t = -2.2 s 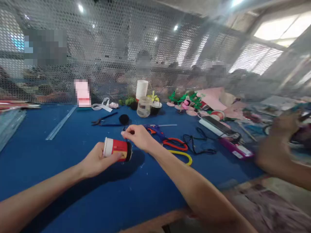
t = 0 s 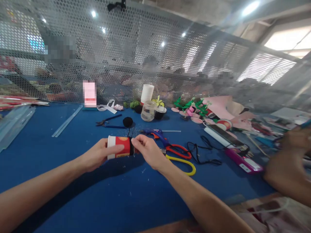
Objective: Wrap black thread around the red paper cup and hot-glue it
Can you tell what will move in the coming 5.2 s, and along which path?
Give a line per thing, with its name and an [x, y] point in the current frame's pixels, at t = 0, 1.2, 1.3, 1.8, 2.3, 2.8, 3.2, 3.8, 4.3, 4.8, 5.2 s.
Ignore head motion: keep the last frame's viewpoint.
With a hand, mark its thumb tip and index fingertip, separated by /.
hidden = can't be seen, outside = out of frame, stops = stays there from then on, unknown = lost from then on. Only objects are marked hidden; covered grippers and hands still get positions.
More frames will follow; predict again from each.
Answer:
red paper cup: [120, 147] [119, 149] [119, 150] [120, 156] [118, 151] [118, 149] stops
blue hot glue gun: [158, 135] [158, 135] [158, 135] [158, 135] [157, 134] [158, 130] [150, 143] [149, 147] [149, 149] [147, 152] [147, 153]
black thread: [131, 138] [124, 140] [124, 141] [123, 142] [126, 136] stops
left hand: [126, 147]/[130, 146] [126, 147]/[125, 148] [127, 148]/[125, 150] [127, 150]/[121, 157] [123, 145]/[118, 154] [122, 145]/[116, 154] [121, 143]/[113, 151] [122, 143]/[114, 152] stops
right hand: [132, 139]/[136, 146] [132, 146]/[121, 147] [133, 145]/[122, 145] [132, 146]/[123, 145] [162, 137]/[161, 136] [153, 138]/[155, 140] [147, 152]/[147, 156] [146, 155]/[148, 160] [147, 157]/[148, 163] [148, 158]/[149, 164] [149, 159]/[148, 163]

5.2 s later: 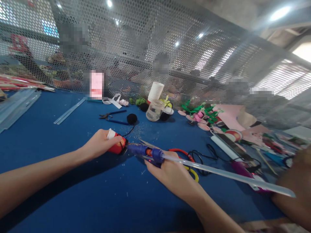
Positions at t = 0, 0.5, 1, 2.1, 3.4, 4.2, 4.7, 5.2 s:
blue hot glue gun: [149, 153] [148, 154] [148, 155] [150, 144] [152, 145] [150, 151] [149, 152] [150, 144]
right hand: [150, 160]/[149, 163] [150, 160]/[148, 163] [150, 160]/[149, 163] [148, 152]/[149, 160] [149, 154]/[150, 160] [151, 158]/[153, 165] [150, 159]/[151, 163] [149, 152]/[152, 159]

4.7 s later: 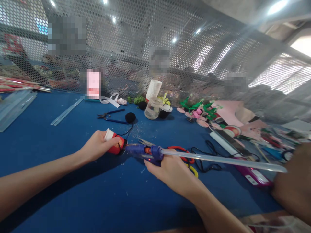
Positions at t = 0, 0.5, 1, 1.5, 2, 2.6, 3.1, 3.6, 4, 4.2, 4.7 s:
red paper cup: [115, 143] [116, 144] [116, 144] [116, 144] [116, 143] [115, 143] [116, 142] [118, 144] [119, 145] [118, 144] [121, 147]
blue hot glue gun: [147, 151] [148, 142] [147, 140] [147, 140] [149, 145] [147, 151] [160, 129] [155, 132] [161, 135] stops
black thread: [127, 132] [127, 132] [127, 132] [127, 132] [127, 132] [127, 132] [127, 132] [127, 132] [124, 132] [131, 135] [136, 138]
right hand: [149, 158]/[150, 162] [148, 151]/[151, 157] [146, 148]/[147, 156] [145, 148]/[148, 157] [148, 155]/[153, 163] [148, 159]/[151, 165] [155, 137]/[158, 138] [150, 130]/[155, 138] [120, 132]/[119, 136] [132, 127]/[131, 132] [136, 127]/[136, 134]

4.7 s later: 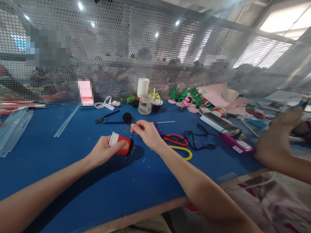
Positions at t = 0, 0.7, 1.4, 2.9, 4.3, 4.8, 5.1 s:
red paper cup: [121, 145] [121, 143] [119, 137] [120, 144] [115, 141] stops
blue hot glue gun: [156, 127] [156, 127] [156, 127] [156, 127] [142, 135] [142, 138] [141, 138]
black thread: [132, 133] [130, 132] [131, 129] [121, 133] [120, 130] stops
left hand: [125, 143]/[122, 148] [124, 147]/[114, 153] [122, 144]/[117, 151] [125, 140]/[123, 145] [121, 136]/[114, 143] [121, 136]/[116, 142] [120, 135]/[116, 141]
right hand: [131, 124]/[133, 131] [128, 128]/[130, 135] [132, 121]/[134, 134] [132, 136]/[123, 136] [141, 143]/[143, 148] [141, 146]/[142, 151] [141, 146]/[143, 151]

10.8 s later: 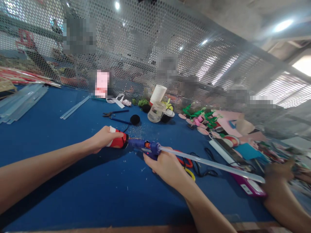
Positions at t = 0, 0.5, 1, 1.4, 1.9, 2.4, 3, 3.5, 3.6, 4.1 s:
red paper cup: [118, 138] [118, 139] [119, 139] [121, 140] [121, 140] [120, 140] [120, 140] [121, 141] [121, 141] [124, 144]
blue hot glue gun: [147, 147] [146, 149] [148, 144] [149, 141] [149, 140] [149, 139] [154, 137] [154, 132] [153, 132] [158, 137]
left hand: [125, 134]/[118, 140] [124, 135]/[120, 140] [126, 136]/[116, 141] [127, 139]/[115, 143] [126, 140]/[115, 143] [126, 141]/[116, 144] [126, 139]/[114, 142] [127, 141]/[115, 144] [127, 141]/[116, 144] [129, 147]/[120, 151]
right hand: [147, 154]/[147, 160] [147, 155]/[149, 162] [147, 153]/[151, 162] [146, 149]/[150, 157] [147, 148]/[148, 155] [147, 147]/[149, 155] [150, 147]/[152, 155] [152, 134]/[153, 140] [151, 133]/[153, 141] [130, 135]/[132, 148]

